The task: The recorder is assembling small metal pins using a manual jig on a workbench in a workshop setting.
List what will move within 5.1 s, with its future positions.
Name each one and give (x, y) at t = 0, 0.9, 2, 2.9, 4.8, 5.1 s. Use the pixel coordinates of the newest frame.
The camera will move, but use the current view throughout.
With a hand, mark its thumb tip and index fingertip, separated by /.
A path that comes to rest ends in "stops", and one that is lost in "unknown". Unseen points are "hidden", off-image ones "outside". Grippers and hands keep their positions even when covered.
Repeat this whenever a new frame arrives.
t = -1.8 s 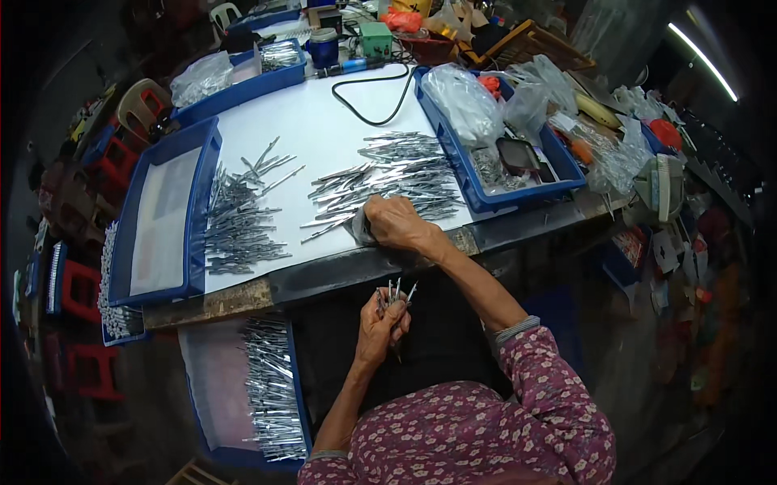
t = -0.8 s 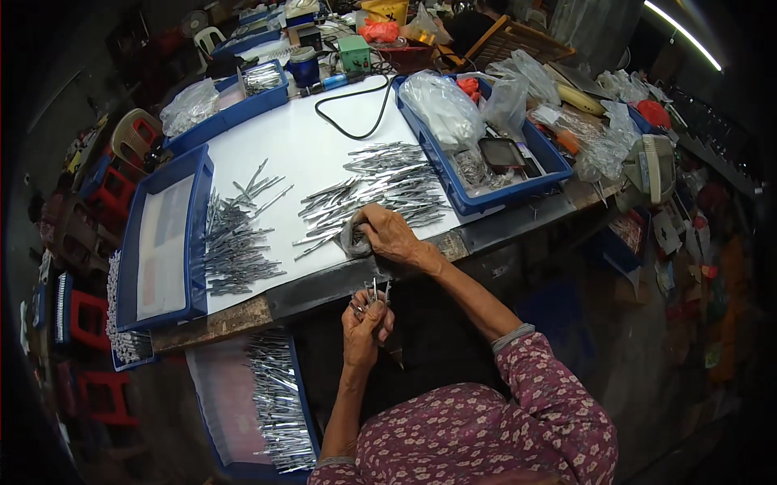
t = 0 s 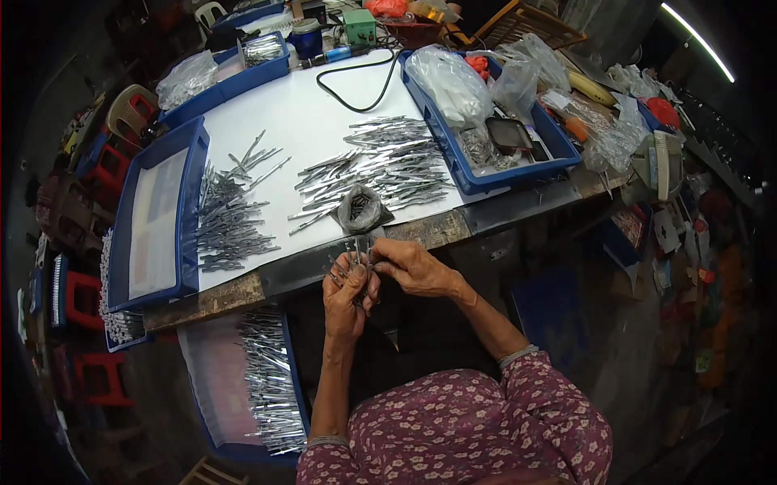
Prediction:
bunch of silver metal pins: (353, 263) (378, 271) (383, 273) (388, 277) (384, 280) (380, 280)
left hand: (358, 264)/(366, 264) (385, 275)/(392, 275) (390, 276)/(395, 278) (395, 281)/(399, 284) (390, 282)/(397, 285) (388, 283)/(395, 286)
right hand: (379, 268)/(377, 261) (409, 232)/(402, 237) (399, 249)/(394, 238) (407, 240)/(399, 240) (369, 198)/(367, 193) (367, 199)/(369, 197)

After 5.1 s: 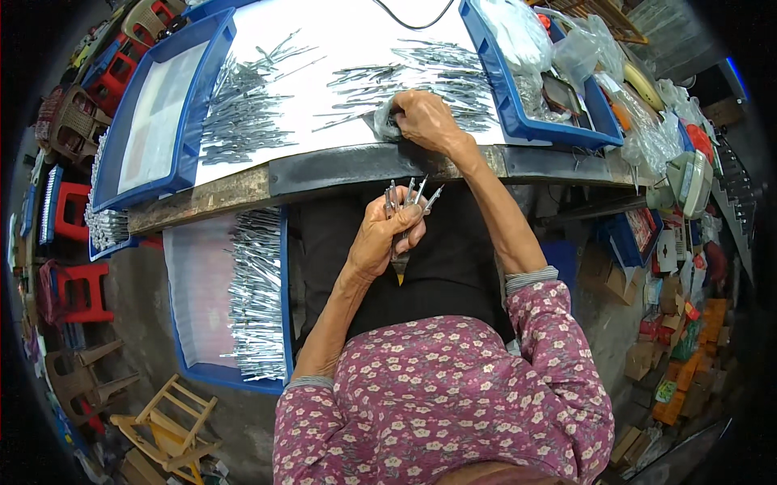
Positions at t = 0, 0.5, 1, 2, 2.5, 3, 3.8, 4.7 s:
bunch of silver metal pins: (409, 199) (404, 200) (404, 197) (407, 190) (408, 193) (408, 194) (414, 204) (423, 216)
left hand: (418, 203)/(423, 210) (413, 204)/(417, 208) (411, 200)/(418, 205) (417, 192)/(423, 198) (417, 196)/(428, 195) (416, 196)/(429, 199) (420, 206)/(439, 212) (432, 219)/(450, 226)
right hand: (404, 115)/(406, 112) (402, 117)/(409, 113) (412, 110)/(414, 110) (424, 143)/(413, 141) (423, 149)/(412, 153) (419, 155)/(411, 159) (431, 166)/(422, 173) (441, 190)/(438, 193)

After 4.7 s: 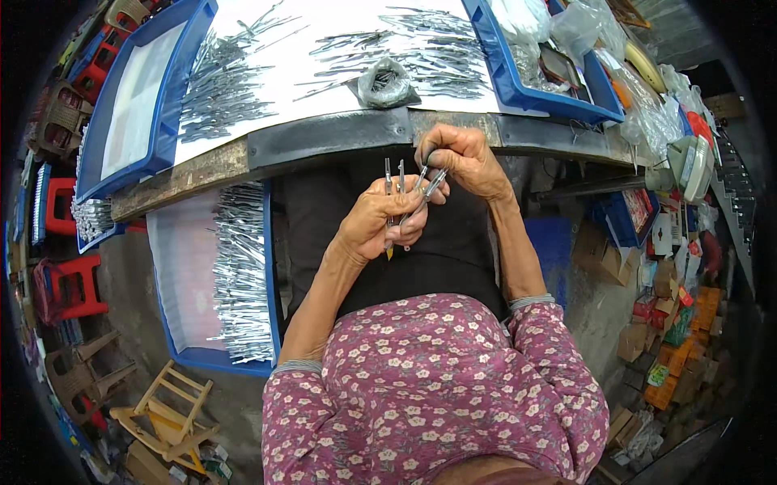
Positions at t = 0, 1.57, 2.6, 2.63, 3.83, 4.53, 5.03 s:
left hand: (419, 188)/(440, 196) (407, 181)/(423, 187) (408, 185)/(422, 190) stops
right hand: (430, 158)/(427, 161) (396, 77)/(394, 73) (395, 82)/(408, 79) (396, 81)/(410, 80) (412, 82)/(402, 83) (394, 121)/(389, 120) (396, 141)/(393, 142)

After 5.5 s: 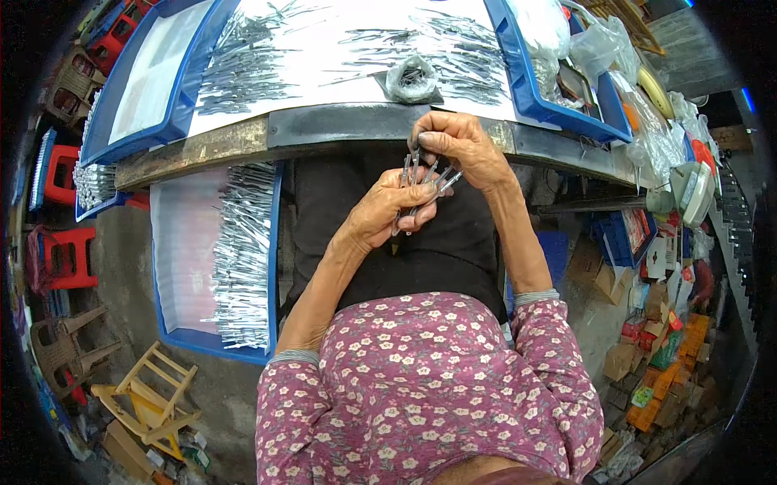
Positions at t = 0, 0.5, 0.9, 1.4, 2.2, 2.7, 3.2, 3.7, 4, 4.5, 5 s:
left hand: (434, 183)/(445, 192) (439, 191)/(445, 202) (437, 190)/(431, 198) (431, 190)/(423, 199) (434, 188)/(425, 200) (433, 189)/(432, 197) stops
right hand: (422, 138)/(416, 145) (426, 149)/(425, 157) (431, 150)/(428, 158) (431, 155)/(427, 162) (431, 138)/(428, 144) (413, 78)/(415, 75) (422, 76)/(424, 73) (426, 85)/(425, 87) (424, 102)/(416, 96) (425, 152)/(421, 144) (424, 151)/(421, 146)

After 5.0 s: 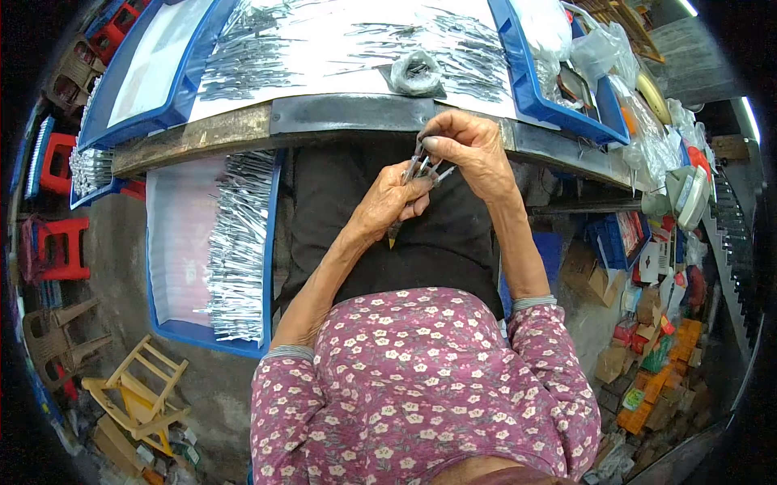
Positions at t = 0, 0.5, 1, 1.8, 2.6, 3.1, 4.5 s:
bunch of silver metal pins: (422, 173) (424, 173) (425, 174) (422, 176) (416, 177) (405, 186) (398, 7)
left hand: (431, 182)/(432, 186) (436, 182)/(433, 186) (434, 182)/(436, 189) (432, 186)/(431, 190) (424, 185)/(422, 194) (417, 191)/(419, 198) (399, 10)/(389, 11)
right hand: (427, 143)/(424, 137) (429, 143)/(425, 137) (434, 146)/(429, 140) (429, 149)/(425, 144) (425, 166)/(423, 162) (466, 146)/(463, 146) (421, 196)/(425, 192)

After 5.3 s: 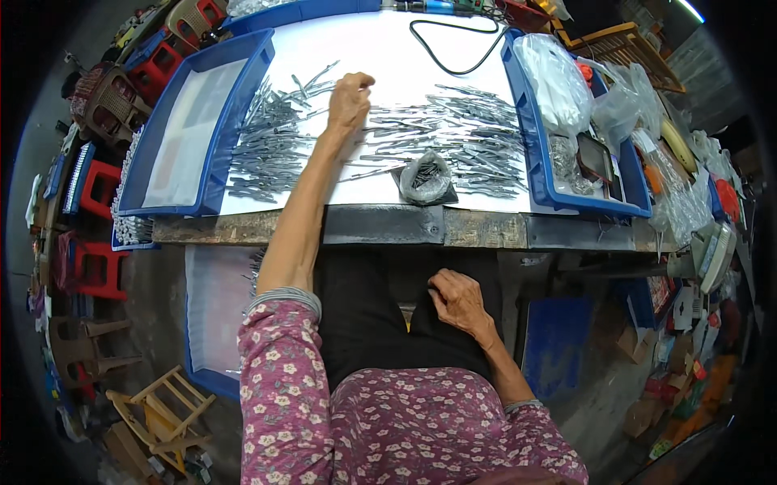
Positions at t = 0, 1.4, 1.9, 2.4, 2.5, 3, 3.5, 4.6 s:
bunch of silver metal pins: (311, 89) (327, 85) (332, 87) (337, 91) (338, 91) (337, 98) (329, 103) (310, 117)
left hand: (372, 93)/(375, 84) (342, 95)/(341, 90) (347, 105)/(341, 91) (351, 111)/(347, 101) (349, 113)/(346, 102) (346, 114)/(340, 99) (345, 115)/(334, 102) (322, 131)/(322, 125)

